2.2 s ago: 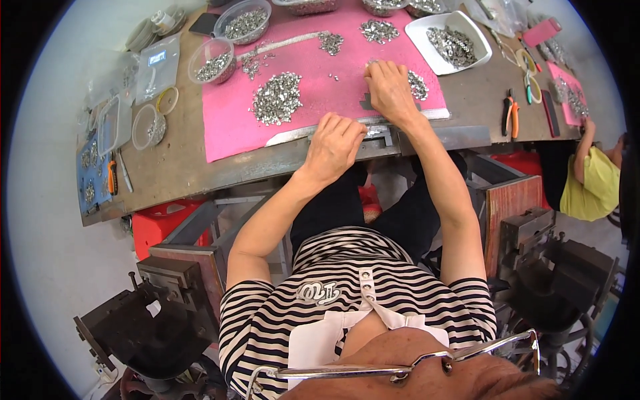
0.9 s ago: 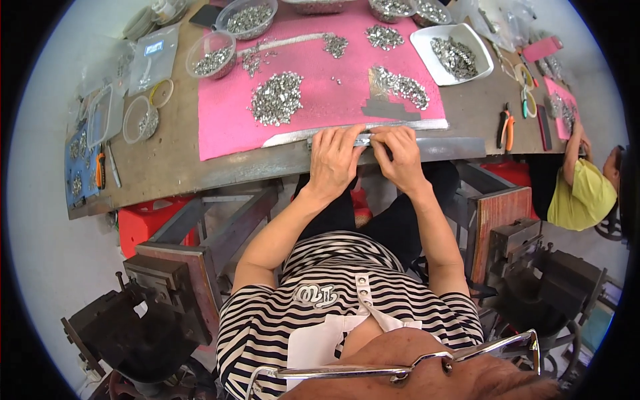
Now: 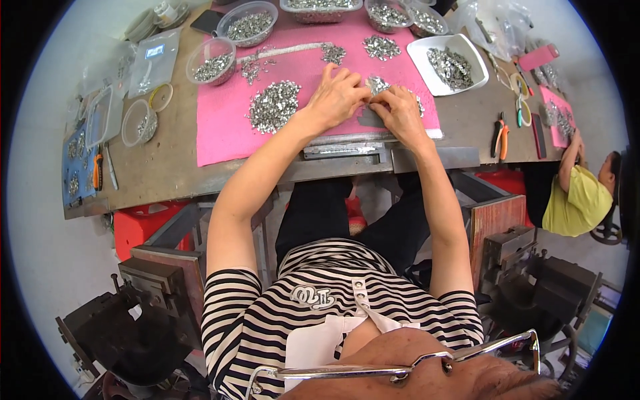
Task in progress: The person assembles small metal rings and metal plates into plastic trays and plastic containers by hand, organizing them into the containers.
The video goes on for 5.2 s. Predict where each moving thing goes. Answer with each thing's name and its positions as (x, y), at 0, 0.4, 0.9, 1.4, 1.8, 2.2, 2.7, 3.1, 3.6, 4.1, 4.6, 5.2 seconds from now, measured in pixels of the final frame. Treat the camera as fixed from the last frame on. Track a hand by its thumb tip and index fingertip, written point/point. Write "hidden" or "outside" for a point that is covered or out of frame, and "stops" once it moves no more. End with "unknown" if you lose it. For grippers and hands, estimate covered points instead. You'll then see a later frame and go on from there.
small silver metal plate: hidden hidden hidden (387, 122) (379, 135) (370, 140) hidden hidden hidden hidden hidden hidden
left hand: (360, 101)/(366, 97) (366, 102)/(368, 98) (355, 139)/(353, 136) (356, 147)/(352, 144) (357, 152)/(357, 146) (352, 148)/(353, 143) (353, 149)/(354, 144) (352, 149)/(352, 143) (355, 154)/(355, 148) (354, 156)/(357, 140) (357, 156)/(357, 145) (358, 157)/(358, 146)
right hand: (374, 105)/(375, 100) (379, 110)/(380, 106) (370, 106)/(375, 101) (388, 123)/(388, 120) (383, 133)/(382, 131) (375, 142)/(375, 140) (374, 144)/(374, 142) (374, 144)/(374, 142) (371, 145)/(372, 143) (366, 146)/(368, 144) (367, 150)/(370, 148) (385, 142)/(383, 137)

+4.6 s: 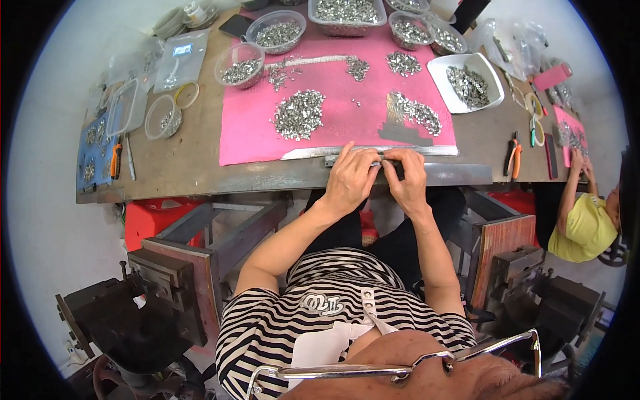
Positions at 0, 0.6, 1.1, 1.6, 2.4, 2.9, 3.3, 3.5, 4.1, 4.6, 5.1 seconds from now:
left hand: (375, 168)/(376, 156) (376, 168)/(377, 158) (375, 168)/(376, 158) (350, 134)/(352, 123) (284, 86)/(284, 82) (286, 94)/(282, 91) (283, 86)/(278, 86) (282, 91)/(278, 91) (282, 95)/(277, 94) (283, 93)/(278, 92) (287, 91)/(285, 82)
right hand: (386, 162)/(388, 160) (402, 155)/(401, 151) (402, 156)/(400, 152) (403, 155)/(402, 152) (339, 91)/(338, 90) (305, 80)/(308, 78) (297, 90)/(297, 87) (290, 85)/(286, 78) (292, 77)/(287, 71) (294, 76)/(286, 71) (302, 77)/(300, 65)

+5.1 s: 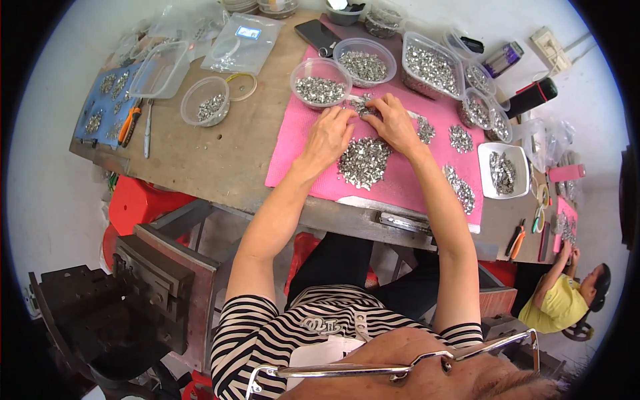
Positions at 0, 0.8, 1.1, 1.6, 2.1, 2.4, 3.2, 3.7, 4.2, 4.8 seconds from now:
left hand: (351, 126)/(354, 117) (359, 113)/(364, 109) (361, 107)/(364, 105) (392, 180)/(396, 177) (388, 183)/(398, 180) (378, 186)/(388, 184) (379, 191)/(380, 186) (387, 213)/(387, 208) (387, 216)/(390, 212) (387, 181)/(388, 176)
right hand: (367, 117)/(369, 104) (377, 112)/(380, 110) (389, 129)/(392, 128) (408, 219)/(409, 216) (398, 217)/(402, 215) (401, 214)/(402, 211) (396, 189)/(399, 187) (401, 218)/(405, 215) stops

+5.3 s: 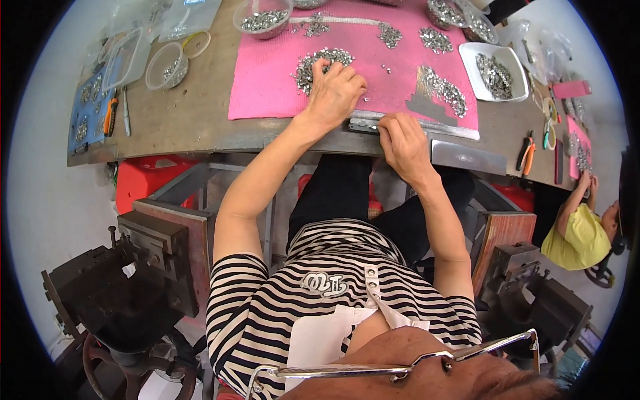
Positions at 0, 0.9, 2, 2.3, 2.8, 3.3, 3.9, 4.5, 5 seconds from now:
pinch of small metal rings: hidden hidden hidden hidden hidden (351, 41) (369, 95) stops
left hand: (363, 90)/(361, 87) (371, 121)/(369, 116) (367, 113)/(371, 101) (326, 33)/(328, 27) (321, 31)/(321, 28) (345, 44)/(348, 39) (365, 90)/(368, 84) (366, 101)/(363, 96) (367, 107)/(368, 104)
right hand: (383, 128)/(383, 124) (373, 99)/(375, 96) (388, 130)/(390, 126) (388, 132)/(389, 127) (418, 120)/(415, 114) (429, 121)/(425, 115) (384, 98)/(381, 91) (388, 103)/(390, 100) (398, 107)/(400, 103)

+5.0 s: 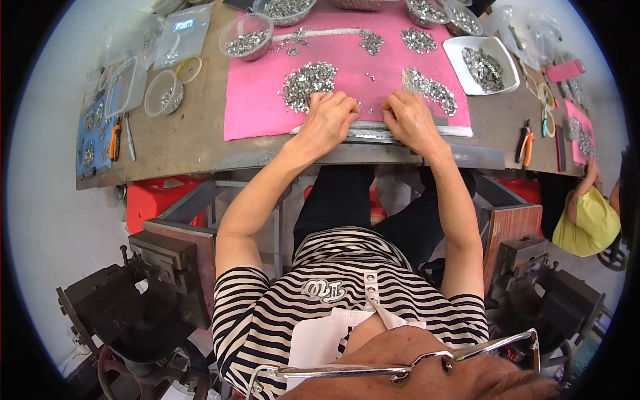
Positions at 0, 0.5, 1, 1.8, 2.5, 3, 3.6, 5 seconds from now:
left hand: (356, 116)/(356, 113) (371, 135)/(372, 130) (373, 138)/(373, 132) (358, 104)/(355, 101) (359, 110)/(357, 107) (383, 135)/(382, 131) (373, 133)/(377, 125) (324, 50)/(329, 46)
right hand: (387, 113)/(388, 109) (386, 137)/(386, 132) (387, 141)/(387, 135) (386, 139)/(385, 133) (377, 110)/(380, 109) (393, 114)/(394, 112) (400, 135)/(404, 132) (403, 136)/(403, 134)

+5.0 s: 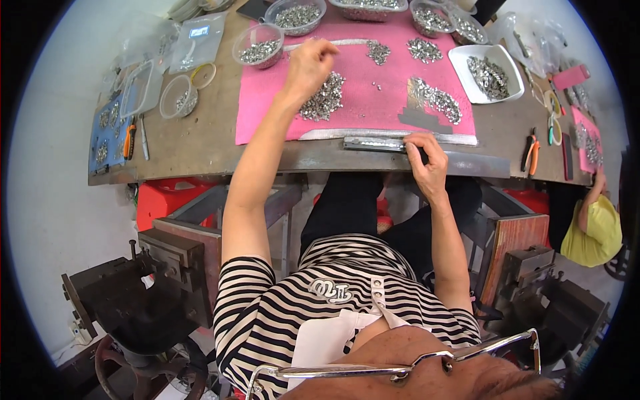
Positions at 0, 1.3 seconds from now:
left hand: (333, 60)/(338, 56) (346, 84)/(348, 74)

